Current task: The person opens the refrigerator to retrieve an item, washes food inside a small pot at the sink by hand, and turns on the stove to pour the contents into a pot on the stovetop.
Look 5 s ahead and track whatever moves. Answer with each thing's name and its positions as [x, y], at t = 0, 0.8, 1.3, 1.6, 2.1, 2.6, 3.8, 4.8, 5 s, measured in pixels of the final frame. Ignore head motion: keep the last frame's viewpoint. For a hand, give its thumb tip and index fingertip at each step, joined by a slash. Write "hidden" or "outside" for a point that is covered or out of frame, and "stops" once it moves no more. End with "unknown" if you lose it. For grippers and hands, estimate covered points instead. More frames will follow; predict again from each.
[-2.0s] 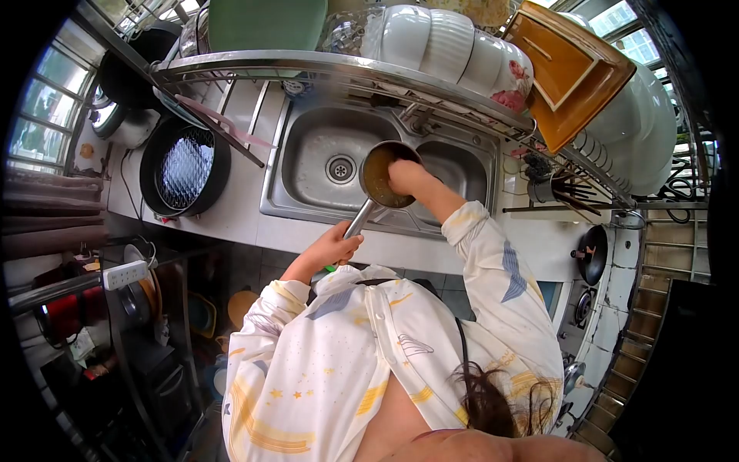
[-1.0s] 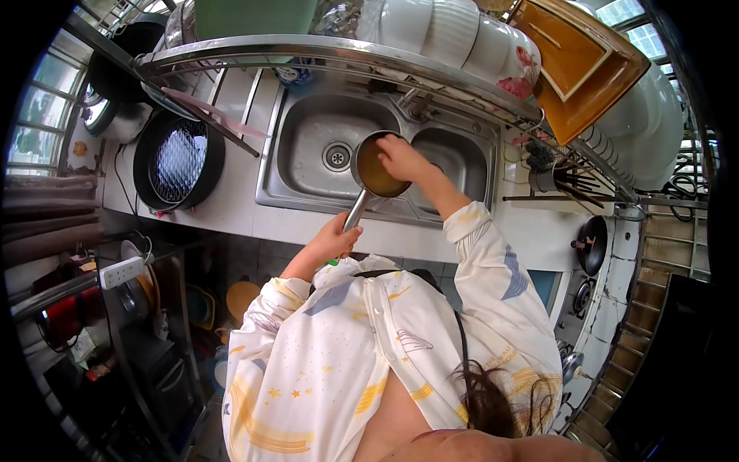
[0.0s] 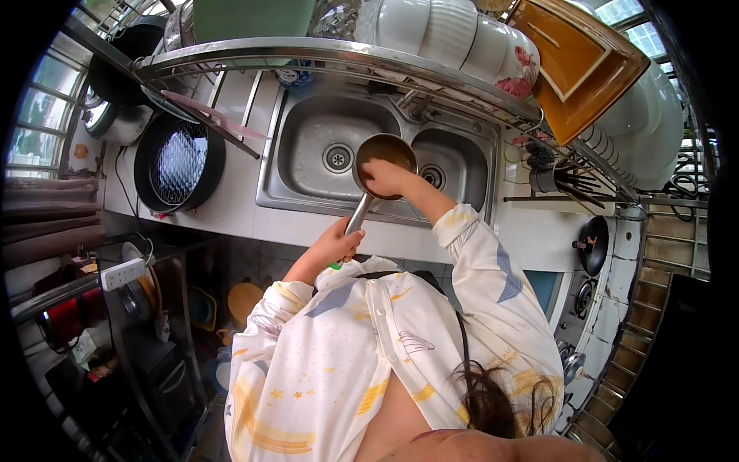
small steel pot with green-tipped handle: [386, 166] [385, 168] [373, 165] [356, 166] [332, 160] [330, 155] [322, 154] [316, 149] [315, 149]
left hand: [364, 234]/[358, 236] [362, 234]/[355, 236] [356, 231]/[349, 233] [345, 229]/[339, 231] [327, 215]/[322, 219] [323, 207]/[317, 211] [315, 204]/[307, 208] [308, 203]/[297, 206] [306, 203]/[295, 205]
right hand: [371, 183]/[367, 177] [377, 170]/[376, 166] [382, 170]/[379, 166] [425, 160]/[421, 156] [461, 189]/[456, 184] [470, 198]/[469, 194] [459, 201]/[459, 193] [454, 204]/[454, 195] [453, 204]/[453, 195]

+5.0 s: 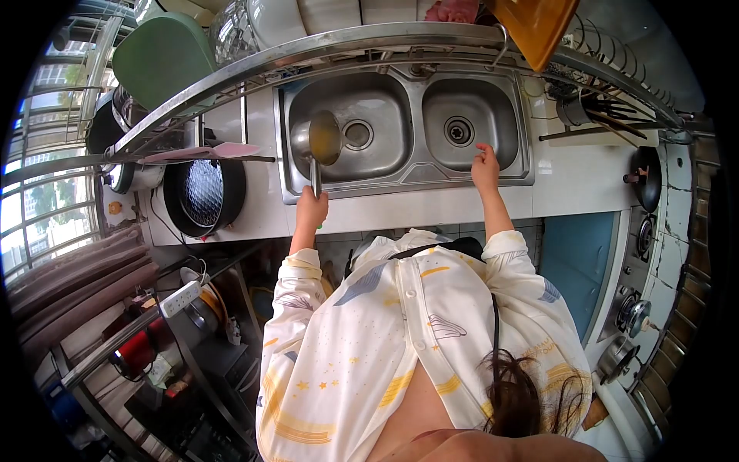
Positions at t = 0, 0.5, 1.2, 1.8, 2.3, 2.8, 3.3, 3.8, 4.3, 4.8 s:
small steel pot with green-tipped handle: [319, 139] [319, 134] [318, 129] [361, 95] [350, 93] [342, 97] [342, 104] [342, 111] [346, 114] [349, 117]
left hand: [325, 193]/[315, 198] [324, 191]/[313, 194] [324, 187]/[314, 190] [365, 162]/[363, 166] [358, 158]/[355, 162] [354, 160]/[350, 166] unknown
right hand: [479, 157]/[478, 148] [479, 155]/[477, 145] [456, 105]/[455, 99] [432, 64]/[433, 59] [430, 75]/[430, 67] [434, 83]/[431, 72] [431, 77]/[428, 67] [430, 76]/[427, 67] [433, 76]/[431, 68] [461, 74]/[460, 68]

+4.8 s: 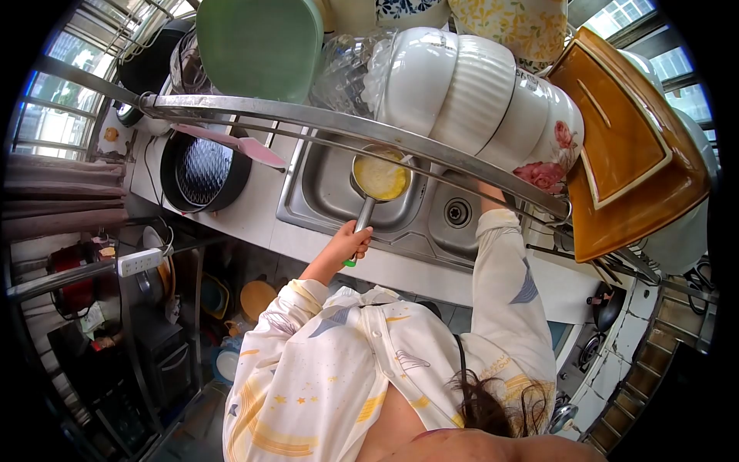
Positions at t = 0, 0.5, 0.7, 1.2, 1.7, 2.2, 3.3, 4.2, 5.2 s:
small steel pot with green-tipped handle: [381, 173] [383, 183] [390, 199] [400, 220] [399, 222] [398, 219] hidden [401, 216] [380, 209]
left hand: [372, 229]/[365, 233] [367, 244]/[362, 245] [364, 261]/[359, 261] [365, 282]/[360, 281] stops
right hand: [487, 169]/[489, 163] [452, 170]/[451, 165] [395, 203]/[390, 191] [395, 234]/[393, 224] [397, 234]/[395, 223] [398, 230]/[399, 221] [393, 237]/[390, 227] [392, 217]/[395, 214] [476, 219]/[473, 211]

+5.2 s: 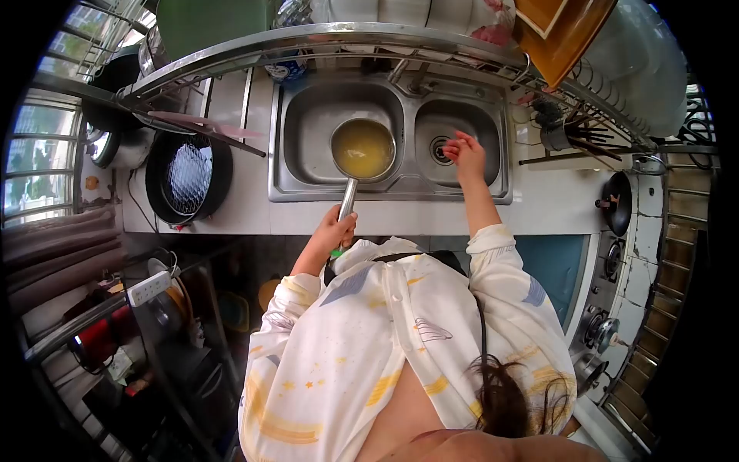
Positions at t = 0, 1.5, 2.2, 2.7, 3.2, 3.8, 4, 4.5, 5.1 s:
small steel pot with green-tipped handle: [364, 149] [330, 147] [326, 147] stops
left hand: [357, 216]/[352, 218] [330, 193]/[326, 199] [328, 194]/[322, 198] [327, 193]/[323, 199] [325, 193]/[319, 198] [323, 193]/[317, 198] [323, 193]/[316, 198] [320, 193]/[311, 198] [318, 195]/[306, 197]
right hand: [460, 139]/[454, 133] [460, 177]/[474, 164] [459, 180]/[471, 168] unknown

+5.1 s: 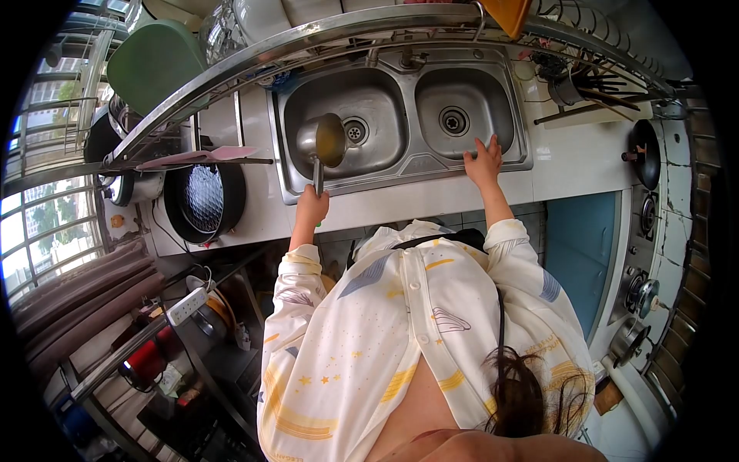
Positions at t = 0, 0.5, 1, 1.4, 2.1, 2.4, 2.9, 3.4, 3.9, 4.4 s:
small steel pot with green-tipped handle: [322, 140] [321, 140] [320, 136] [324, 126] [496, 194] [602, 265] [643, 270] [653, 270] [653, 274] [656, 283]
glass lid with cream knob: [648, 298] [648, 298] [648, 298] [648, 298] [648, 298] [648, 298] [648, 298] [648, 298] [650, 298] [634, 353]
left hand: [326, 193]/[316, 197] [323, 193]/[312, 195] [318, 191]/[307, 192] [315, 177]/[304, 179] [465, 244]/[463, 246] [571, 287]/[568, 290] [624, 280]/[621, 279] [636, 291]/[634, 292] [636, 302]/[634, 303] [642, 302]/[639, 302]

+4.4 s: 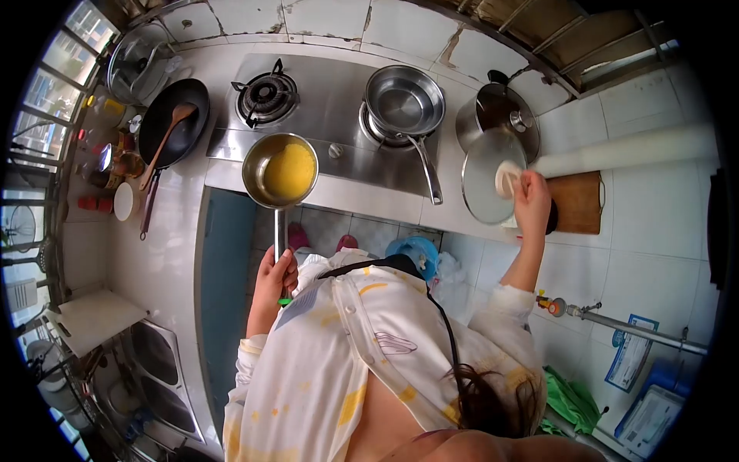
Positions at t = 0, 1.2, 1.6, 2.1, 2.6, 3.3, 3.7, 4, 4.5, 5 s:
small steel pot with green-tipped handle: [281, 171] [272, 158] [268, 149] [270, 143] [273, 138] [280, 135] [303, 112] [337, 85] [406, 81] [404, 90]
glass lid with cream knob: [497, 177] [439, 201] stops
left hand: [288, 252]/[288, 257] [273, 238]/[272, 242] [265, 227]/[264, 233] unknown
right hand: [517, 181]/[522, 175] [448, 187]/[443, 191] [417, 181]/[409, 193] [381, 172]/[369, 183] [381, 176]/[367, 185] [387, 175]/[372, 183] [324, 210]/[317, 207] [355, 178]/[337, 188] [419, 146]/[420, 157] [421, 146]/[424, 157]

